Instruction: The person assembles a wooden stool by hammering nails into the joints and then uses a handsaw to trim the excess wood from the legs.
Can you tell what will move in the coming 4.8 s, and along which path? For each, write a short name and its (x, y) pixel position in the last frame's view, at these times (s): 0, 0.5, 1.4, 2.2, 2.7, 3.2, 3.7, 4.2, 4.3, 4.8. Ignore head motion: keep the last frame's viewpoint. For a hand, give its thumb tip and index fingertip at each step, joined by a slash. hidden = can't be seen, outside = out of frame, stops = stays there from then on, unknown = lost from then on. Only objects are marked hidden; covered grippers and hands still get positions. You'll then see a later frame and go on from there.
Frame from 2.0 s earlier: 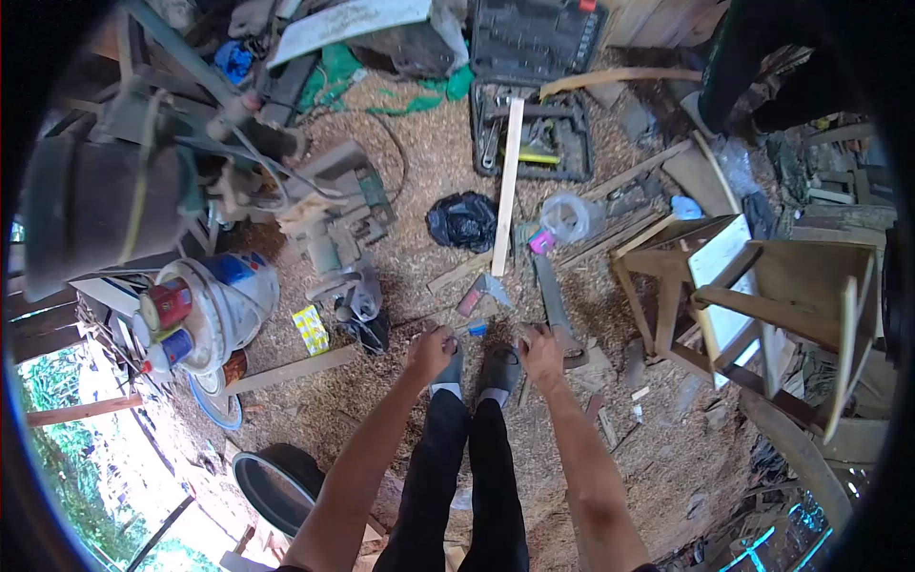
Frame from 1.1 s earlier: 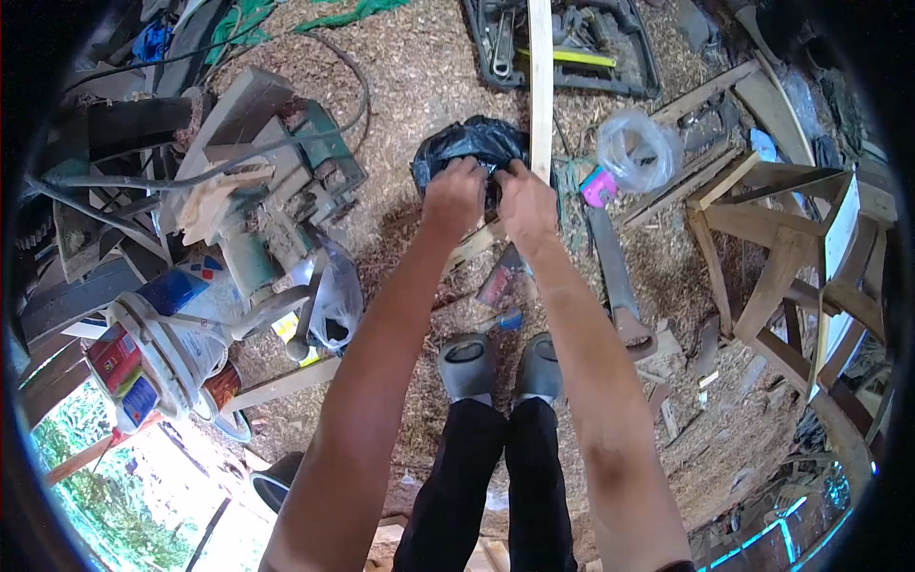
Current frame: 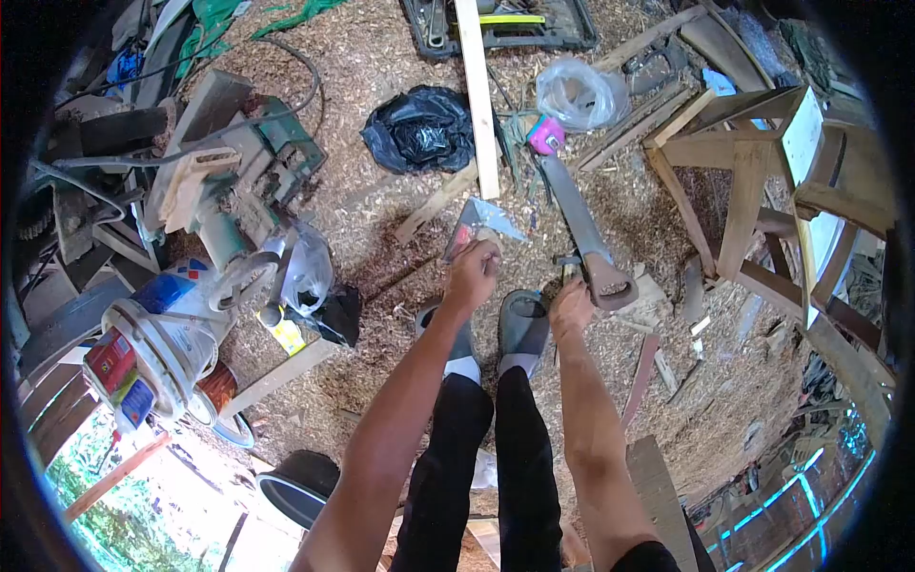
wooden-handled hammer: (569, 272) (645, 457) hidden hidden hidden hidden hidden hidden hidden hidden
left hand: (493, 260)/(496, 253) (480, 416)/(479, 413) unknown
right hand: (568, 285)/(573, 285) (596, 408)/(603, 407) unknown

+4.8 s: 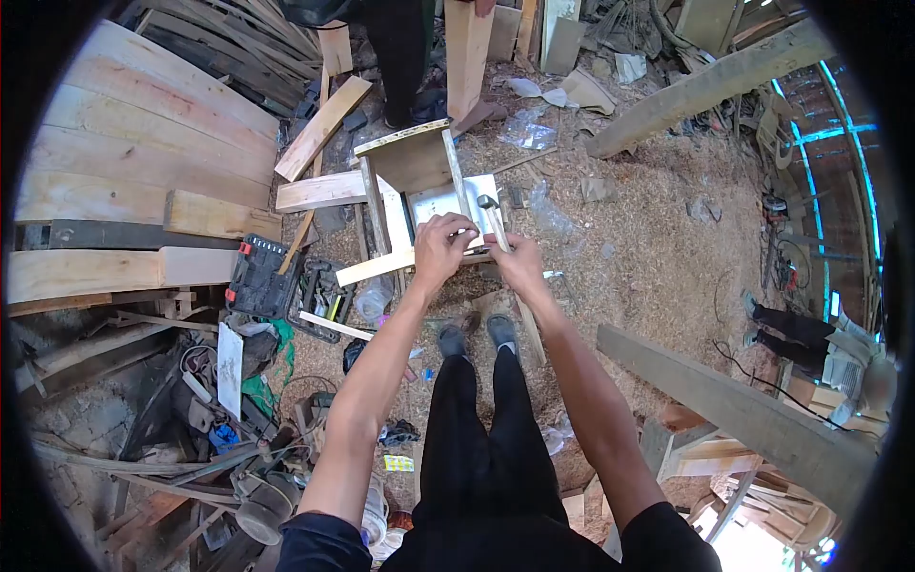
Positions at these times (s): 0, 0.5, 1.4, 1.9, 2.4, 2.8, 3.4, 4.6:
wooden-handled hammer: (496, 225) (503, 232) (503, 244) (499, 254) stops
left hand: (473, 235)/(473, 233) (474, 231)/(472, 229) (475, 233)/(471, 232) (473, 238)/(470, 232) (471, 238)/(468, 232) (474, 239)/(471, 234) (473, 239)/(469, 234) (440, 219)/(416, 191)
right hand: (492, 245)/(490, 241) (502, 255)/(496, 248) (508, 269)/(511, 258) (512, 286)/(514, 257) (509, 285)/(507, 258) (514, 284)/(512, 259) (512, 283)/(511, 258) (510, 277)/(509, 248)

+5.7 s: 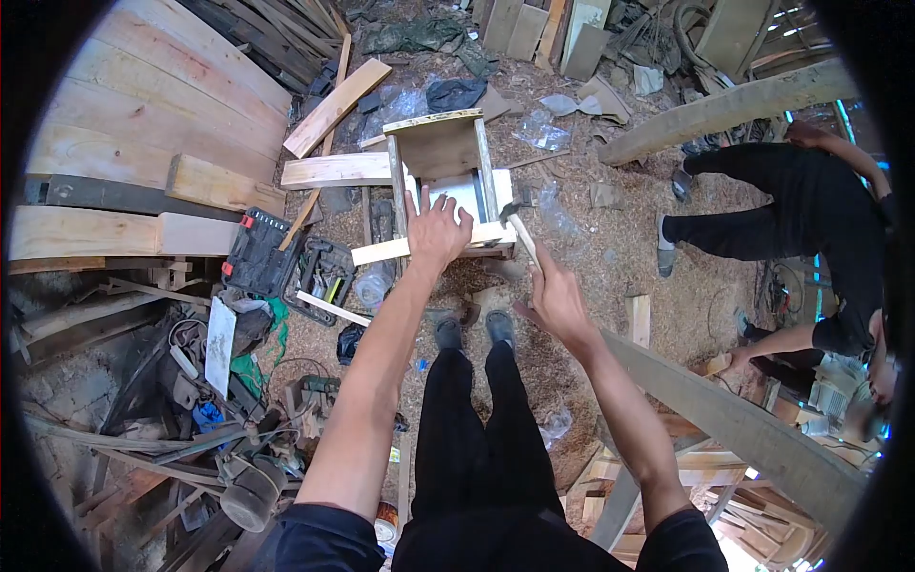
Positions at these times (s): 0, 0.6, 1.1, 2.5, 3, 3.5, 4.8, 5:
wooden-handled hammer: (522, 233) (518, 242) (527, 232) (523, 248) (544, 250) (520, 245) (524, 242) (538, 236)

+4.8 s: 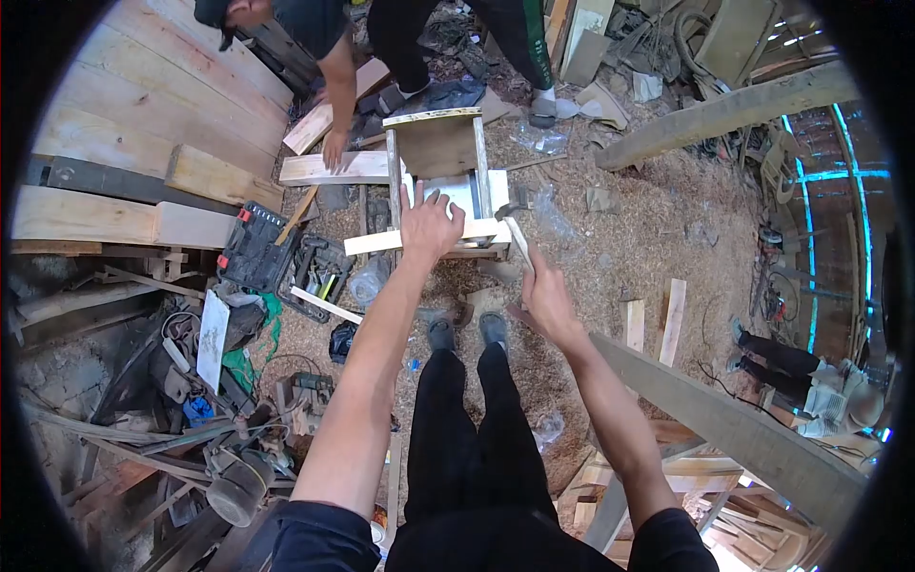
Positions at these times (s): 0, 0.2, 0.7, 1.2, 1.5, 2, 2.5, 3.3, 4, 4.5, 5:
wooden-handled hammer: (518, 236) (532, 228) (520, 235) (508, 197) (512, 193) (507, 196) (507, 198) (572, 323) (558, 370) (548, 380) (430, 373)
short pale wooden slat: (422, 237) (420, 236) (421, 235) (436, 231) (440, 229) (438, 233) (438, 233) (418, 229) stops
left hand: (453, 204)/(443, 196) (454, 206)/(443, 197) (452, 203)/(443, 195) (379, 226)/(371, 211) (383, 236)/(384, 232) (386, 239)/(382, 242) (385, 238)/(382, 240) (367, 425)/(367, 421) (424, 485)/(427, 479) (469, 514)/(469, 512) (404, 491)/(407, 488)
right hand: (530, 272)/(531, 241) (536, 263)/(541, 228) (525, 263)/(529, 248) (494, 224)/(502, 222) (499, 219)/(505, 219) (496, 224)/(504, 227) (495, 224)/(503, 226) (568, 344)/(575, 343) (568, 387)/(572, 383) (564, 397)/(570, 387) (446, 387)/(450, 373)

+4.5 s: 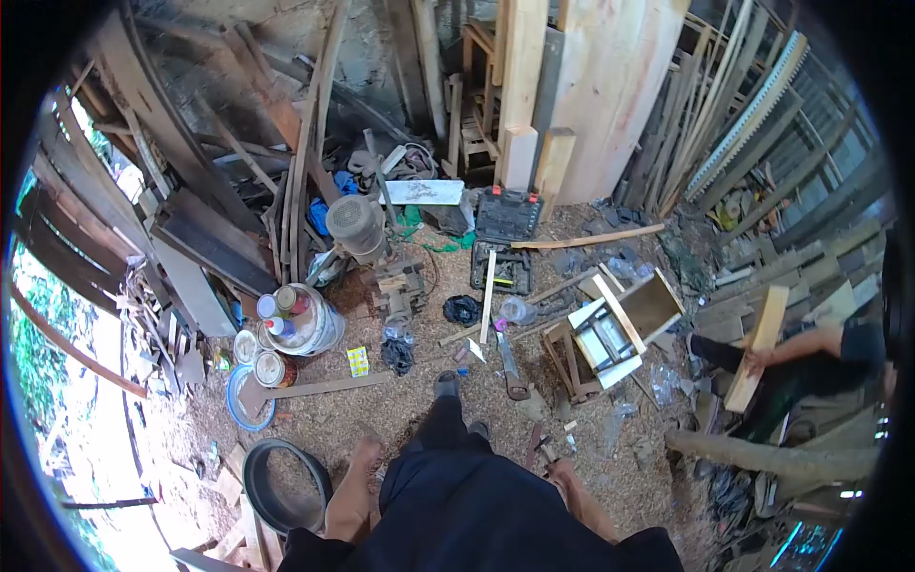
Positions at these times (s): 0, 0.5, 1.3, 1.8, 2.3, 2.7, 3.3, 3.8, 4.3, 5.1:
wooden-handled hammer: (549, 452) (544, 358) (478, 314) (464, 306) (464, 309) (466, 304) (488, 322) (571, 396) (592, 410) (653, 355)
left hand: (383, 451)/(383, 452) (404, 382)/(405, 385) (461, 319)/(460, 319) (463, 315)/(463, 314) (463, 314)/(463, 311) (465, 313)/(464, 310) (458, 339)/(457, 338) (405, 367)/(406, 368) (501, 350)/(502, 347) (612, 293)/(611, 290)
right hand: (543, 470)/(550, 471) (543, 371)/(548, 372) (477, 322)/(480, 322) (468, 315)/(468, 313) (467, 318)/(468, 315) (468, 314)/(470, 312) (484, 329)/(492, 333) (562, 409)/(567, 410) (584, 424)/(588, 420) (641, 360)/(646, 365)

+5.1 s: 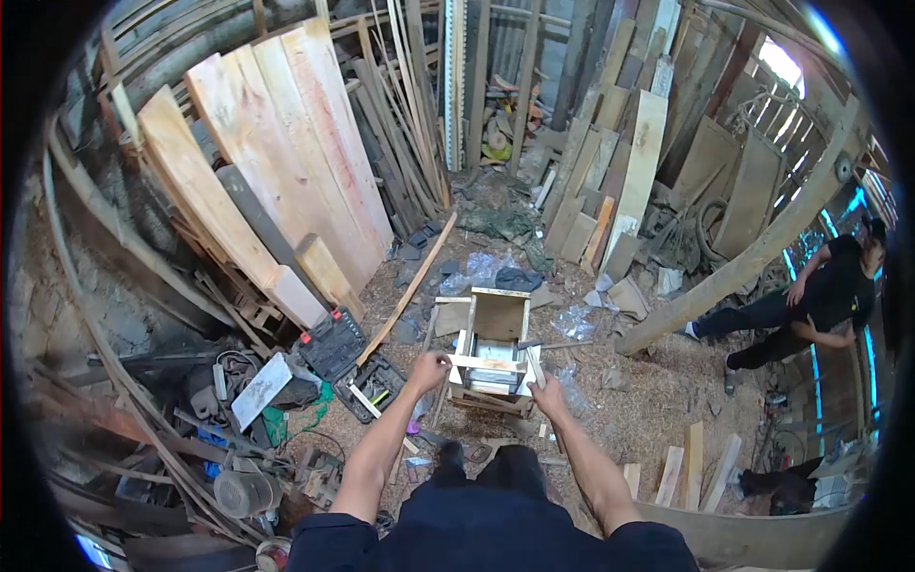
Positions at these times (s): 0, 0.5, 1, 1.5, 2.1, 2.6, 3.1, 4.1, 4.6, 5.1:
wooden-handled hammer: (535, 368) (523, 354) (496, 352) (493, 355) (486, 357) (476, 360) (477, 362) (472, 364) (497, 371) (527, 403)
left hand: (451, 369)/(448, 365) (452, 355)/(450, 351) (455, 349)/(455, 347) (455, 356)/(455, 355) (458, 356)/(458, 355) (458, 359)/(456, 357) (457, 359)/(455, 356) (456, 361)/(454, 358) (452, 361)/(456, 357) (413, 413)/(417, 413)
right hand: (530, 383)/(538, 379) (520, 369)/(527, 367) (495, 365)/(502, 363) (494, 369)/(500, 366) (491, 370)/(496, 366) (483, 375)/(489, 370) (484, 377)/(489, 373) (482, 378)/(488, 374) (504, 389)/(509, 385) (527, 414)/(533, 404)

